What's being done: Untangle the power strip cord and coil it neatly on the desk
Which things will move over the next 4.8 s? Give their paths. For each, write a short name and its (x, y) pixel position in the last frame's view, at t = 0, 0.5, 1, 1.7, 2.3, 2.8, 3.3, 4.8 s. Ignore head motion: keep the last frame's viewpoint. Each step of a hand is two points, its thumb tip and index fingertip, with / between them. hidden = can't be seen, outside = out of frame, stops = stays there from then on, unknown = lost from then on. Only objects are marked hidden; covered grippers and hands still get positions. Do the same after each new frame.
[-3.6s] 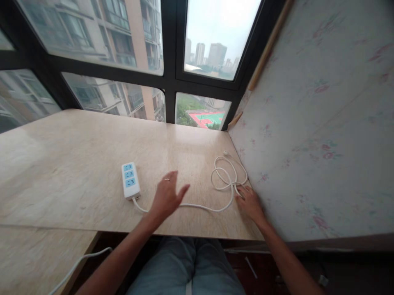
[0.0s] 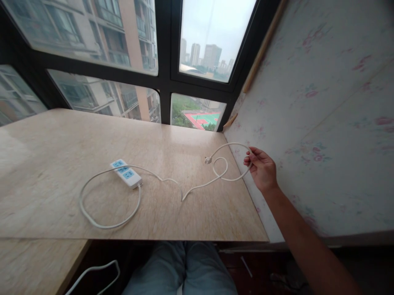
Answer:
white power strip with cord: (183, 197) (188, 197) (182, 186) (179, 177) (184, 180) (186, 181) (184, 170) (179, 178)
right hand: (249, 154)/(250, 149) (252, 162)/(252, 156) (243, 159)/(240, 154) (213, 179)/(211, 168) (194, 171)/(192, 173) (197, 172)/(200, 175) (203, 166)/(202, 172) (228, 165)/(230, 162)

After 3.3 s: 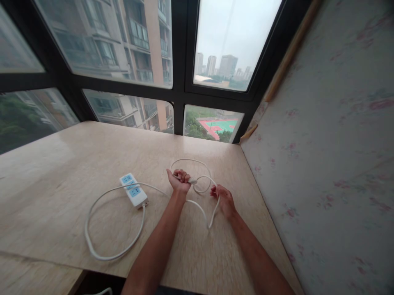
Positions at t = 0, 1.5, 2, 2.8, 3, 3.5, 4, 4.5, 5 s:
white power strip with cord: (194, 190) (188, 198) (188, 183) (190, 177) (191, 176) (194, 174) (204, 169) (205, 167) (213, 164)
left hand: (167, 169)/(177, 173) (171, 164)/(170, 162) (173, 162)/(173, 162) (172, 168)/(171, 164) (177, 169)/(175, 165) (192, 170)/(186, 173) (200, 170)/(199, 172) (216, 183)/(218, 184) unknown
right hand: (216, 188)/(215, 193) (246, 187)/(250, 182) (214, 166)/(214, 161) (199, 177)/(198, 181) (203, 171)/(202, 173) (205, 170)/(201, 172) (213, 164)/(212, 165) (216, 161)/(213, 161) (248, 157)/(246, 156)

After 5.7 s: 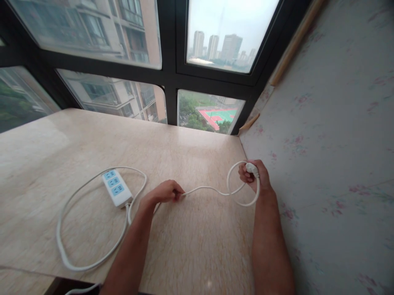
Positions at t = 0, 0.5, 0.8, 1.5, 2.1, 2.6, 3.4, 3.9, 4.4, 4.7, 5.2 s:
white power strip with cord: (215, 189) (226, 194) (216, 188) (214, 195) (203, 205) (198, 190) (198, 180) (209, 198) (197, 184) (189, 177) (182, 173)
left hand: (174, 198)/(179, 202) (167, 206)/(168, 205) (194, 186)/(192, 175) (228, 190)/(218, 185) (219, 195)/(211, 196) (194, 172)/(192, 179) (179, 180)/(183, 181) (204, 192)/(198, 205) (176, 167)/(181, 188) (165, 165)/(174, 184) (161, 172)/(172, 186)
right hand: (248, 160)/(245, 170) (258, 155)/(248, 171) (241, 157)/(239, 168) (218, 178)/(215, 179) (209, 182)/(202, 184) (205, 194)/(199, 182) (210, 163)/(206, 171) (209, 174)/(208, 183) (214, 181)/(205, 180) (211, 185)/(201, 182) (197, 194)/(191, 186)

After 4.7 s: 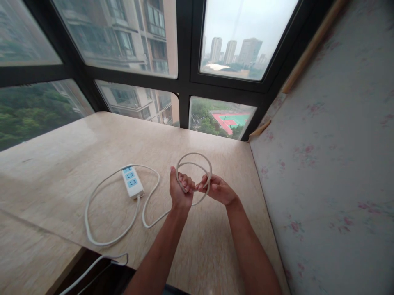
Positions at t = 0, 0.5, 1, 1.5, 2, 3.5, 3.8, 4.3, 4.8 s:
white power strip with cord: (194, 176) (188, 173) (183, 170) (186, 172) (194, 169) (211, 204) (212, 207) (208, 204) (210, 203)
left hand: (174, 164)/(180, 182) (170, 170)/(178, 183) (162, 166)/(174, 179) (170, 170)/(181, 178) (191, 169)/(199, 167) (198, 179)/(193, 196) (202, 183)/(201, 197) (199, 182)/(201, 187) (197, 182)/(201, 186)
right hand: (213, 186)/(205, 182) (200, 193)/(195, 186) (199, 187)/(195, 188) (196, 174)/(199, 167) (206, 169)/(208, 161) (223, 197)/(214, 178) (220, 198)/(210, 177) (213, 193)/(205, 176) (213, 195)/(207, 176)

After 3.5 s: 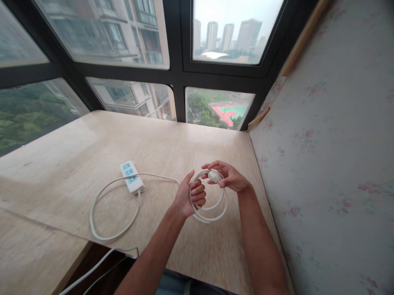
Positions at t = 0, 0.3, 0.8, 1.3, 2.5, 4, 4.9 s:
white power strip with cord: (208, 195) (210, 197) (206, 195) (208, 194) (205, 191) (196, 173) (209, 161)
left hand: (195, 171)/(191, 188) (199, 175)/(199, 189) (196, 174)/(198, 179) (194, 174)/(198, 178) (194, 174)/(198, 177) (171, 158)/(178, 165) (191, 164)/(196, 164)
right hand: (220, 187)/(210, 169) (217, 188)/(207, 169) (210, 184)/(202, 168) (210, 186)/(204, 168) (210, 172)/(204, 162) (213, 188)/(206, 184) (225, 147)/(221, 156)

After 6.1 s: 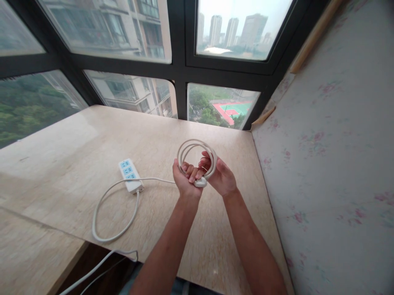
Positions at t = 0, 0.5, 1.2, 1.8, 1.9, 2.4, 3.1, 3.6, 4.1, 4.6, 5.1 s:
white power strip with cord: (197, 162) (193, 158) (202, 182) (199, 177) (196, 175) (200, 175) (216, 201) (208, 192) (194, 167) (195, 169) (203, 184)
left hand: (178, 160)/(185, 171) (175, 163)/(187, 169) (185, 165)/(199, 174) (181, 165)/(183, 179) (178, 165)/(181, 179) (181, 172)/(189, 178) (217, 186)/(210, 199) (211, 182)/(205, 188) (177, 154)/(183, 162) (180, 166)/(187, 172) (188, 175)/(195, 176)
right hand: (218, 160)/(205, 155) (204, 162)/(204, 154) (210, 165)/(210, 167) (209, 167)/(200, 167) (205, 168)/(196, 165) (204, 160)/(202, 165) (209, 191)/(213, 193) (223, 202)/(218, 186) (217, 188)/(207, 172) (208, 154)/(202, 161) (205, 164)/(204, 172)

